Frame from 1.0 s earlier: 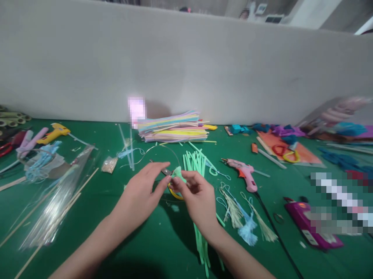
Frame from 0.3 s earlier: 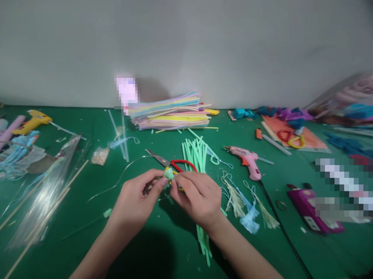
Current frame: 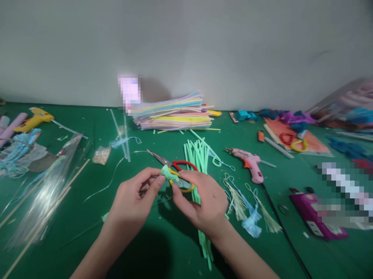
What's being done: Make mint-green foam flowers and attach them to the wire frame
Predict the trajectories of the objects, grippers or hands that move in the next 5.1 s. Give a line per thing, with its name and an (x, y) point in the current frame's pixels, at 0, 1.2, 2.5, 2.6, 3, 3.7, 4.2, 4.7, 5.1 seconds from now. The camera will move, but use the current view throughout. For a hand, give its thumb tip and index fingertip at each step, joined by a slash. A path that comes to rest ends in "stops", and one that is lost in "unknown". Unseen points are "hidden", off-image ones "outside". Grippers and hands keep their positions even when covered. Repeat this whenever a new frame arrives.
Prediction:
mint-green flower piece on wire: (167, 173) (169, 183) (165, 180) (166, 180) stops
left hand: (166, 177)/(164, 180) (168, 184)/(164, 199) (164, 182)/(160, 197) (165, 182)/(162, 193) (167, 186)/(164, 192) (169, 187)/(166, 196) (169, 185)/(165, 197) (170, 185)/(165, 200) (170, 185)/(166, 192)
right hand: (174, 185)/(179, 176) (171, 190)/(175, 190) (177, 185)/(171, 183) (173, 186)/(172, 181) (173, 188)/(172, 186) (172, 191)/(175, 187) (173, 187)/(173, 184) (177, 188)/(174, 188) (171, 191)/(176, 177)

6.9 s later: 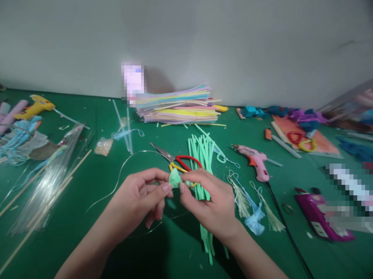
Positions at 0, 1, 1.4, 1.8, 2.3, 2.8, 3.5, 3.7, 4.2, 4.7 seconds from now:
mint-green flower piece on wire: (175, 179) (171, 176) (169, 175) (168, 176) (170, 178) (173, 183) (174, 180) (174, 181) (173, 186) (172, 184)
left hand: (175, 182)/(171, 187) (173, 182)/(166, 181) (172, 178)/(163, 181) (169, 179)/(162, 185) (173, 183)/(165, 189) (175, 186)/(166, 194) (173, 187)/(169, 191) (172, 193)/(168, 192) (169, 195)/(165, 195) (170, 188)/(165, 196)
right hand: (183, 184)/(179, 182) (182, 182)/(173, 183) (179, 182)/(172, 182) (181, 179)/(173, 182) (180, 183)/(177, 182) (190, 172)/(177, 185) (185, 182)/(180, 174) (184, 181)/(179, 172) (182, 183)/(180, 178) (181, 197)/(181, 182)

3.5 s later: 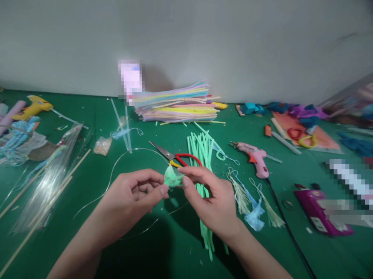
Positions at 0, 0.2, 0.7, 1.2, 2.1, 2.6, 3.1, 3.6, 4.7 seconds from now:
mint-green flower piece on wire: (173, 177) (173, 178) (171, 184) (171, 181) (172, 187) (169, 176) (169, 176) (166, 175) (166, 175)
left hand: (171, 184)/(168, 189) (171, 190)/(167, 190) (167, 193)/(164, 193) (168, 186)/(164, 193) (171, 191)/(165, 197) (167, 184)/(163, 189) (169, 179)/(165, 183) (168, 182)/(162, 183) (165, 178)/(160, 181)
right hand: (184, 179)/(178, 171) (182, 179)/(177, 170) (181, 181)/(178, 176) (180, 195)/(179, 180) (182, 196)/(178, 196) (183, 187)/(181, 174) (179, 185)/(174, 177) (177, 192)/(173, 187) (184, 183)/(184, 171)

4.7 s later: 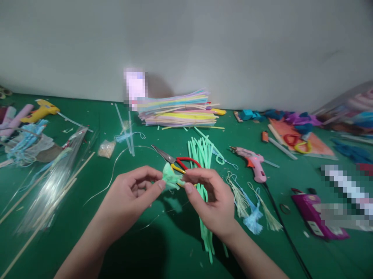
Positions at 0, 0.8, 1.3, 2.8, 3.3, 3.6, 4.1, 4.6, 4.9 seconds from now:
mint-green flower piece on wire: (170, 177) (168, 178) (169, 179) (182, 204) (178, 205) (183, 193) (194, 192) (189, 176) (189, 183)
left hand: (169, 180)/(163, 183) (173, 185)/(168, 185) (174, 186)/(171, 189) (165, 192)/(181, 194) (165, 186)/(168, 197) unknown
right hand: (186, 185)/(186, 173) (181, 189)/(175, 180) (187, 187)/(183, 180) (196, 187)/(189, 192) (195, 189)/(189, 193) (195, 182)/(190, 185) (198, 175)/(193, 178) (208, 156)/(196, 165) (196, 168)/(193, 172)

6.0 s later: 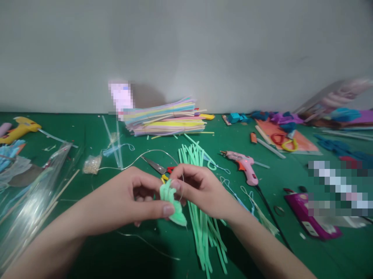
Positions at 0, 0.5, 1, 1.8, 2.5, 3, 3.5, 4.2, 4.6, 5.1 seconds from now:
mint-green flower piece on wire: (172, 203) (169, 185) (171, 179) (180, 186) (180, 186) (180, 185) (182, 188) (183, 195) (184, 200) (187, 211)
pink hot glue gun: (243, 163) (243, 163) (245, 160) (234, 182) (233, 182) (233, 182) (234, 182) (240, 165) (239, 168) (239, 168)
left hand: (175, 212)/(167, 219) (169, 199)/(159, 202) (174, 188)/(166, 195) (185, 195)/(176, 204) (184, 191)/(174, 204) (184, 189)/(170, 205) (185, 200)/(178, 207) (182, 213)/(169, 216) (181, 216)/(164, 216) (182, 226)/(167, 226)
right hand: (167, 188)/(172, 189) (200, 172)/(197, 174) (243, 165)/(250, 168) (217, 186)/(231, 200) (218, 186)/(229, 200) (218, 186)/(229, 201) (219, 185)/(231, 201) (232, 172)/(239, 179) (201, 184)/(196, 189) (189, 194)/(188, 195)

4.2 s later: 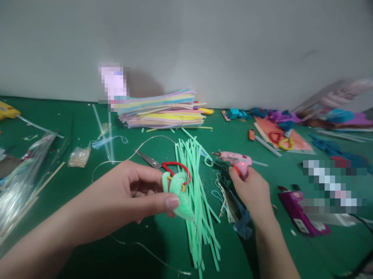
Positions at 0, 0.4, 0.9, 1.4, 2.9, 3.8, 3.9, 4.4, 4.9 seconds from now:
mint-green flower piece on wire: (178, 194) (178, 200) (181, 213) (179, 215) (174, 194) (173, 185) (173, 186) (170, 183) (170, 188)
left hand: (176, 214)/(161, 218) (174, 217)/(154, 218) (175, 229)/(158, 230) (174, 226)/(170, 236) (174, 203)/(147, 211) (175, 188)/(152, 205) (175, 188)/(151, 206) (171, 183)/(146, 200) (173, 186)/(145, 205)
right hand: (229, 168)/(235, 176) (198, 181)/(192, 187) (185, 193)/(183, 194) (176, 190)/(173, 193) (193, 200)/(188, 190) (181, 181)/(182, 184) (181, 182)/(182, 184) (187, 187)/(181, 187) (185, 178)/(181, 190)

